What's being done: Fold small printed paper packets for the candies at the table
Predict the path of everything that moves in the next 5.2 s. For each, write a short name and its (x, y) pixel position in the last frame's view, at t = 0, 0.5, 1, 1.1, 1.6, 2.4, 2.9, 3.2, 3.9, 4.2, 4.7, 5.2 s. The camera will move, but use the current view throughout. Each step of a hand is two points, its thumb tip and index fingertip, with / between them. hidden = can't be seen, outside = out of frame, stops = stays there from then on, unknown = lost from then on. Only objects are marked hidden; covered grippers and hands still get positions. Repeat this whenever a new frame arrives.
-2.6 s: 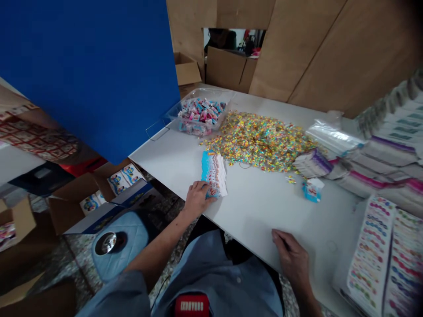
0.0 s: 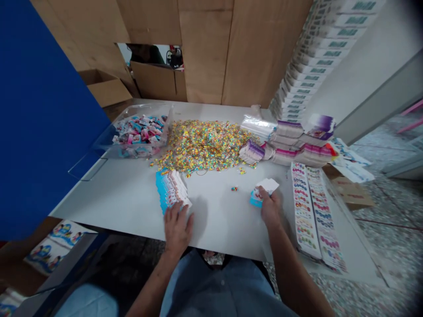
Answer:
small stack of blue and white paper packets: (263, 192) (264, 199) (242, 201) (236, 206) (209, 214) (204, 208) (204, 210) (199, 216) (198, 205) stops
blue and white paper packet: hidden hidden hidden hidden hidden hidden hidden hidden (207, 216) (211, 216) (214, 219) (220, 226)
left hand: (193, 214)/(192, 206) (247, 201)/(244, 187) (182, 201)/(183, 191) (180, 200)/(181, 190) (205, 211)/(205, 203) (202, 207)/(199, 207) (202, 210)/(201, 203) (212, 220)/(215, 205) (206, 216)/(200, 206) (210, 221)/(209, 212) (214, 225)/(218, 219) (219, 225)/(218, 222)
right hand: (260, 187)/(260, 184) (260, 197)/(260, 193) (238, 199)/(240, 201) (232, 203)/(235, 205) (210, 207)/(208, 208) (209, 215)/(210, 201) (215, 203)/(213, 205) (212, 210)/(208, 211) (211, 217)/(208, 209) (215, 218)/(212, 208) (222, 225)/(215, 218) (224, 224)/(224, 221)

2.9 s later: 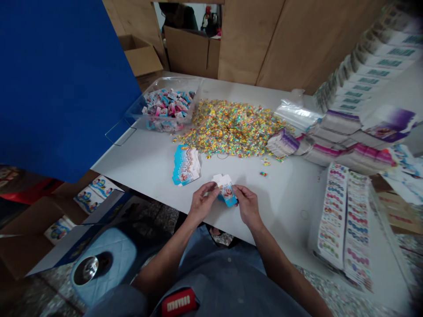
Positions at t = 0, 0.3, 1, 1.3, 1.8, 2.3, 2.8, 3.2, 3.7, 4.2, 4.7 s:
blue and white paper packet: hidden hidden (224, 196) (227, 198) (229, 201) (234, 209) stops
left hand: (219, 190)/(218, 184) (229, 201)/(233, 188) (223, 196)/(217, 186) (225, 202)/(225, 193) (229, 207)/(233, 202) (234, 208)/(233, 204) (233, 208)/(238, 205) (234, 207)/(238, 204) (233, 206)/(237, 205) stops
right hand: (233, 187)/(230, 188) (230, 192)/(225, 192) (227, 199)/(225, 191) (230, 201)/(228, 190) (236, 208)/(230, 201) (239, 208)/(239, 205) (240, 212)/(236, 204) (238, 208)/(235, 203) (240, 208)/(235, 204) (240, 213)/(234, 207) (241, 215)/(234, 210)

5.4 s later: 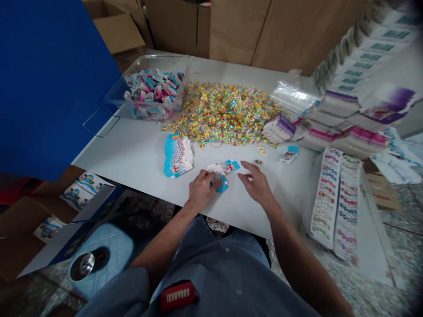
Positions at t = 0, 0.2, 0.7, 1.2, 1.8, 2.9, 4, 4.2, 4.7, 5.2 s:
small stack of blue and white paper packets: (217, 177) (216, 178) (210, 173) (220, 171) (225, 178) (190, 173) stops
blue and white paper packet: (230, 166) (225, 166) (225, 176) (241, 183) (242, 185) (231, 199) (228, 193) (229, 194) (230, 195) (231, 197)
left hand: (220, 181)/(216, 175) (218, 183)/(220, 177) (215, 179)/(204, 175) (219, 181)/(212, 171) (220, 189)/(216, 178) (237, 198)/(240, 184) (227, 193)/(228, 183) (229, 194)/(230, 185) (226, 192)/(230, 187) (229, 194)/(230, 193)
right hand: (238, 174)/(239, 163) (225, 173)/(221, 163) (227, 169)/(228, 177) (245, 179)/(243, 183) (245, 181)/(244, 183) (234, 189)/(230, 192) (238, 188)/(229, 185) (237, 190)/(231, 188) (235, 191)/(233, 191) (236, 195)/(234, 192)

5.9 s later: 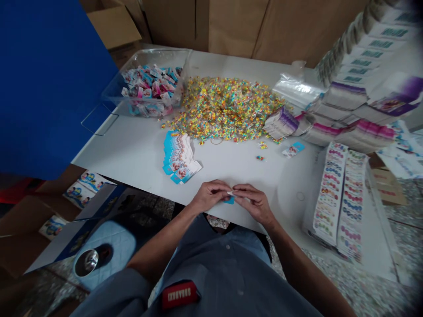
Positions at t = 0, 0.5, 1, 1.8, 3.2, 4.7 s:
blue and white paper packet: (229, 196) (228, 196) (229, 197) (228, 195) (308, 155) (308, 155)
left hand: (231, 193)/(232, 192) (229, 193)/(232, 191) (228, 195)/(233, 193) (225, 198)/(231, 197) (224, 200)/(229, 187) (217, 190)/(216, 186)
right hand: (237, 199)/(232, 193) (235, 194)/(231, 192) (235, 200)/(230, 194) (235, 200)/(228, 198) (221, 187)/(218, 191) (228, 191)/(221, 186)

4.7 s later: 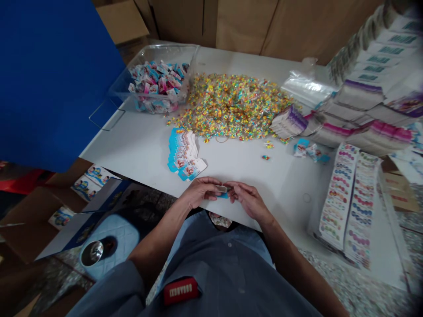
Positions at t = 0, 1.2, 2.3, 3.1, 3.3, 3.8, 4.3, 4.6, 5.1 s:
blue and white paper packet: (222, 191) (228, 188) (226, 189) (231, 186) (254, 178) (321, 154) stops
blue and white paper packet: hidden hidden hidden hidden hidden hidden (189, 172) (210, 175) (212, 184)
left hand: (221, 188)/(219, 184) (228, 188)/(229, 186) (226, 189)/(229, 186) (220, 181)/(218, 177) (196, 173)/(190, 162) (193, 174)/(187, 165) (193, 169)/(189, 171) (209, 175)/(206, 173) (228, 189)/(222, 186)
right hand: (232, 189)/(225, 184) (233, 192)/(230, 187) (234, 193)/(228, 189) (243, 185)/(239, 181) (279, 172)/(275, 166) (223, 185)/(220, 184) (216, 182)/(213, 179) (217, 177)/(215, 181) (219, 192)/(214, 185)

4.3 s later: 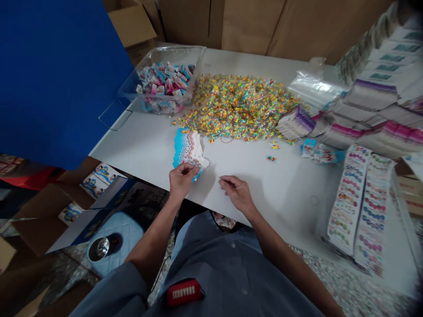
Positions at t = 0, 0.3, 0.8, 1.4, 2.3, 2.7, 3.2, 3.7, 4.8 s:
blue and white paper packet: (194, 171) (216, 174) (217, 183) (225, 185) (224, 189) stops
left hand: (198, 168)/(194, 169) (214, 174)/(211, 172) (234, 188)/(227, 185) (221, 181)/(221, 181) (224, 184)/(219, 182) (224, 185)/(221, 183) (225, 186)/(223, 184) (222, 192)/(226, 185) (223, 190)/(224, 188)
right hand: (221, 182)/(218, 179) (223, 176)/(220, 180) (224, 192)/(219, 185) (227, 188)/(224, 182) (232, 186)/(227, 184) (231, 185)/(231, 182) (229, 189)/(229, 186) (231, 193)/(226, 187) (230, 195)/(223, 192)

